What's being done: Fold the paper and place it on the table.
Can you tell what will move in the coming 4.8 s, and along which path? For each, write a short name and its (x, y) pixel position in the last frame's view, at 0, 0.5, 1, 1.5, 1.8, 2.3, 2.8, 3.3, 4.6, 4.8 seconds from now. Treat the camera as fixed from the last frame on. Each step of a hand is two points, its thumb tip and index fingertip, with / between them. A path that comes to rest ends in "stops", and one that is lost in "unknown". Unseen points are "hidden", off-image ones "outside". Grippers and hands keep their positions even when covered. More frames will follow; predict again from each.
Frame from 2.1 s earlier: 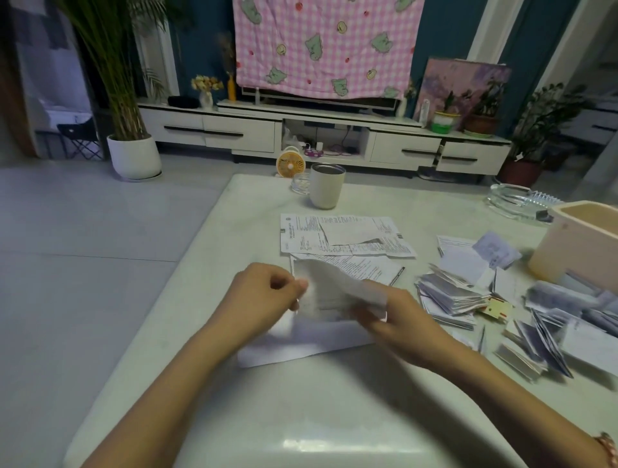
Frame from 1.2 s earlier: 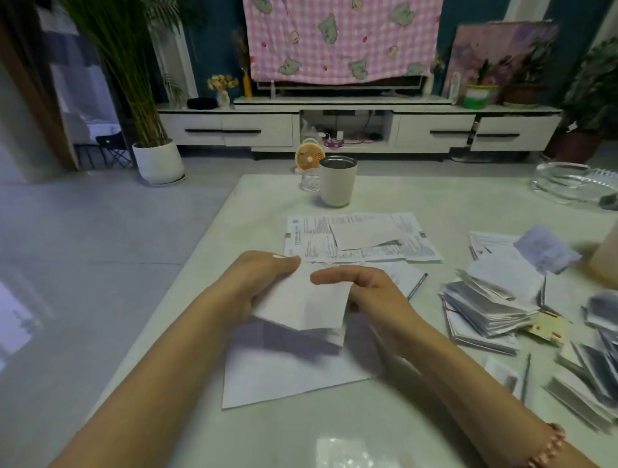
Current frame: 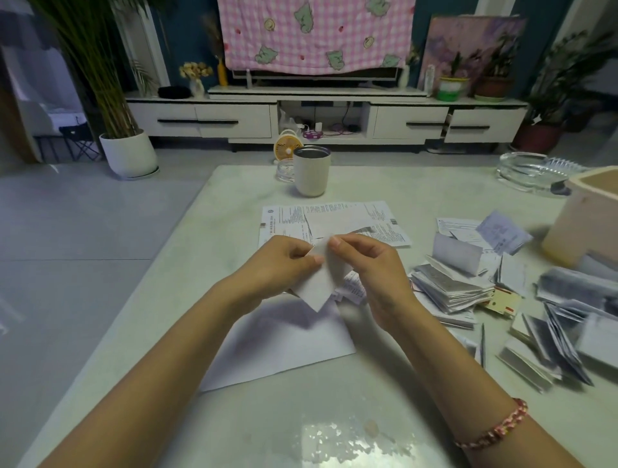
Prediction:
white leaflet with bold Chinese title: (321, 280) (309, 279) (491, 227) (450, 278) (454, 268) (469, 273) stops
large plain white sheet: (280, 343) (280, 343) (280, 343) (280, 343) (280, 343) (304, 333) (305, 346) (306, 348) (369, 265) (368, 258)
left hand: (318, 255)/(323, 270) (311, 253)/(311, 262) (339, 280)/(347, 283) (345, 289)/(358, 291) (326, 280)/(337, 279) (292, 354)/(271, 298) (292, 361)/(267, 302) (326, 286)/(326, 288) (352, 269)/(341, 243) (352, 268)/(343, 221)
right hand: (330, 241)/(327, 240) (333, 264)/(327, 247) (524, 230)/(517, 224) (464, 294)/(477, 284) (470, 271)/(474, 261) (335, 324)/(329, 315) (333, 335)/(329, 315) (305, 338)/(315, 262) (379, 260)/(382, 240) (376, 280)/(385, 220)

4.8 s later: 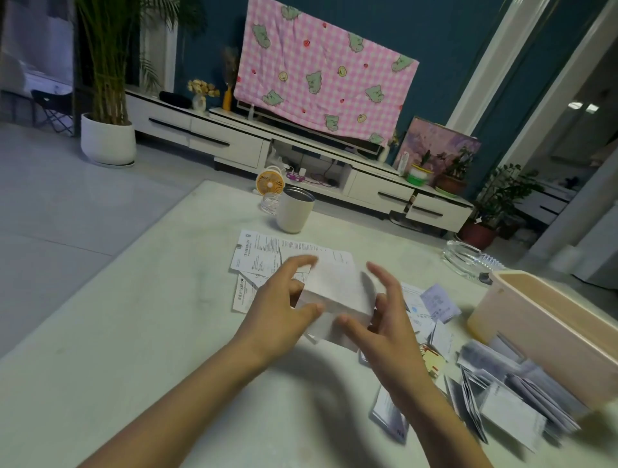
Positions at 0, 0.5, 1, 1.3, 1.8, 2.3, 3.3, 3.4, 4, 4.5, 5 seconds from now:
large plain white sheet: (336, 294) (346, 298) (340, 318) (338, 317) (339, 318) (309, 310) (397, 322) stops
white printed leaflet with dark edge marks: (255, 280) (255, 280) (255, 280) (255, 280) (255, 280) (255, 280) (255, 280) (255, 280) (282, 292) (265, 276) (278, 309)
left hand: (321, 300)/(324, 259) (338, 285)/(334, 281) (336, 299)/(353, 312) (332, 306)/(348, 324) (329, 314)/(336, 332) (298, 292)/(294, 305) (286, 317)/(288, 311) (282, 317)/(287, 311) (255, 302)/(264, 295) (237, 293)/(245, 301) (268, 285)/(274, 282)
right hand: (338, 315)/(357, 266) (343, 308)/(358, 262) (338, 307)/(339, 313) (335, 300)/(335, 302) (347, 289)/(348, 284) (329, 322)/(334, 309) (407, 340)/(418, 338) (410, 334)/(421, 331) (279, 312)/(297, 284) (315, 279)/(298, 260) (324, 300)/(324, 277)

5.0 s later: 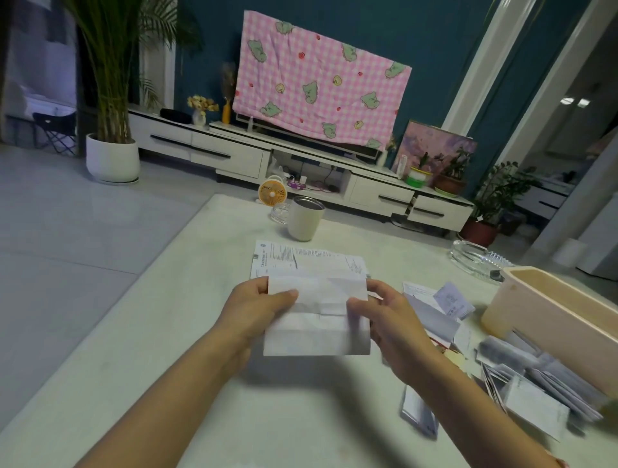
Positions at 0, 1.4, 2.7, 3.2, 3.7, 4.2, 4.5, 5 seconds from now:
white printed leaflet with dark edge marks: (317, 314) (327, 328) (333, 328) (340, 340) (411, 327) (412, 334) stops
small white printed leaflet: (322, 310) (322, 310) (322, 310) (322, 310) (322, 310) (322, 310) (322, 310) (302, 308)
left hand: (295, 292)/(300, 289) (304, 282)/(312, 294) (339, 309)/(355, 328) (337, 333)/(341, 342) (330, 321)/(340, 332) (296, 305)/(311, 304) (271, 297)/(282, 286) (260, 299)/(273, 292)
right hand: (348, 304)/(346, 282) (342, 318)/(337, 315) (334, 301)/(334, 306) (353, 330)/(357, 334) (432, 323)/(427, 322) (430, 315)/(431, 321) (337, 316)/(338, 312) (314, 310)/(318, 319)

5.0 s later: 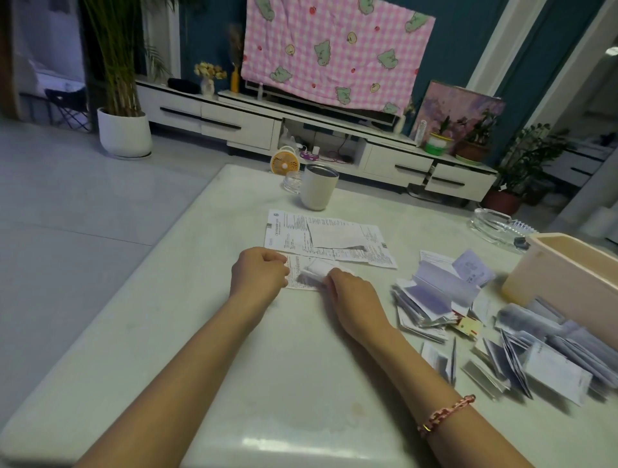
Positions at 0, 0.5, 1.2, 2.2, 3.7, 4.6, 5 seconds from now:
small white printed leaflet: (317, 272) (323, 278) (326, 293) (417, 293) (443, 274) stops
small cream printed leaflet: (297, 273) (297, 273) (297, 273) (297, 273) (297, 273) (358, 266) (354, 271)
left hand: (274, 265)/(286, 258) (302, 263)/(308, 265) (319, 241)/(319, 266) (320, 264)/(331, 271) (279, 293)/(281, 293) (300, 283)/(310, 274) (295, 282)/(303, 277)
right hand: (328, 277)/(332, 286) (351, 246)/(346, 275) (329, 281)/(332, 272) (407, 306)/(414, 316) (314, 301)/(303, 303) (311, 307)/(304, 290) (315, 308)/(307, 292)

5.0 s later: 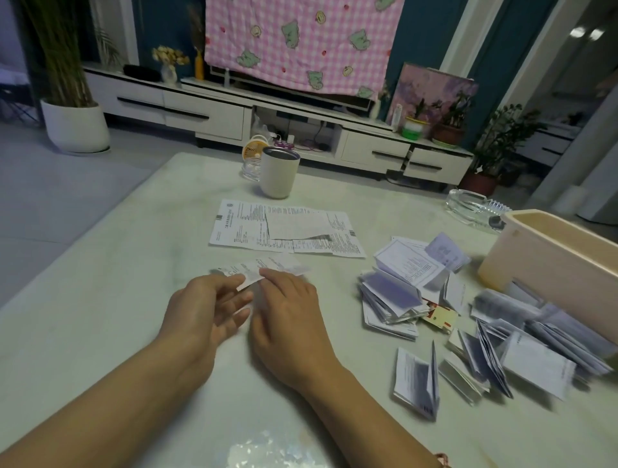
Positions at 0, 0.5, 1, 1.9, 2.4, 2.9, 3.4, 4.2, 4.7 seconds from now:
small cream printed leaflet: (259, 270) (234, 264) (272, 294) (387, 288) (394, 288) (392, 250) (352, 288) (395, 251) (389, 289)
left hand: (236, 283)/(247, 275) (247, 273)/(261, 279) (271, 290)/(282, 298) (277, 298)/(293, 299) (278, 302)/(294, 304) (309, 263)/(317, 268) (317, 284)/(321, 281) (318, 288)/(327, 307) (297, 300)/(316, 306)
right hand: (260, 313)/(255, 293) (266, 296)/(253, 286) (268, 278)/(272, 287) (382, 301)/(391, 316) (381, 298)/(385, 303) (387, 250)/(388, 247) (356, 304)/(339, 283) (408, 264)/(392, 250) (402, 299)/(392, 302)

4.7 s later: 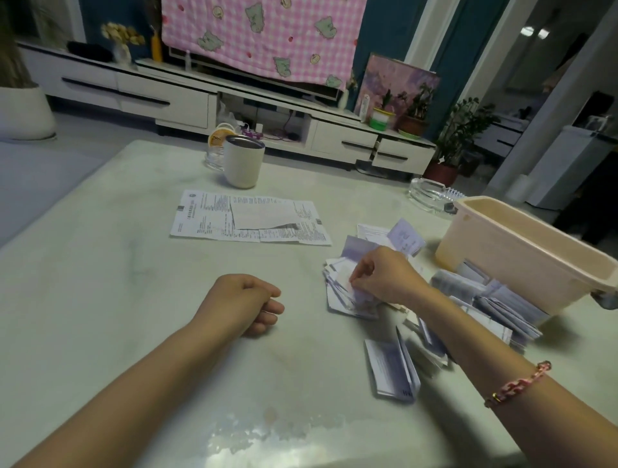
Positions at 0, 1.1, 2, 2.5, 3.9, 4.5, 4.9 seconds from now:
small cream printed leaflet: (348, 273) (361, 260) hidden hidden hidden hidden hidden
small blank off-white paper: (264, 214) (264, 214) (257, 213) (258, 231) (228, 251) (221, 252) (220, 254)
left hand: (260, 288)/(279, 293) (244, 283)/(257, 285) (213, 251)/(223, 250) (188, 260)/(203, 259) (161, 277)/(171, 258) (167, 278)/(184, 267) (167, 267)/(178, 253)
right hand: (363, 283)/(355, 286) (360, 245)/(343, 234) (214, 234)/(239, 228) (228, 235)/(242, 240) (209, 259)/(232, 266) (200, 271)/(230, 235) (239, 251)/(237, 242)

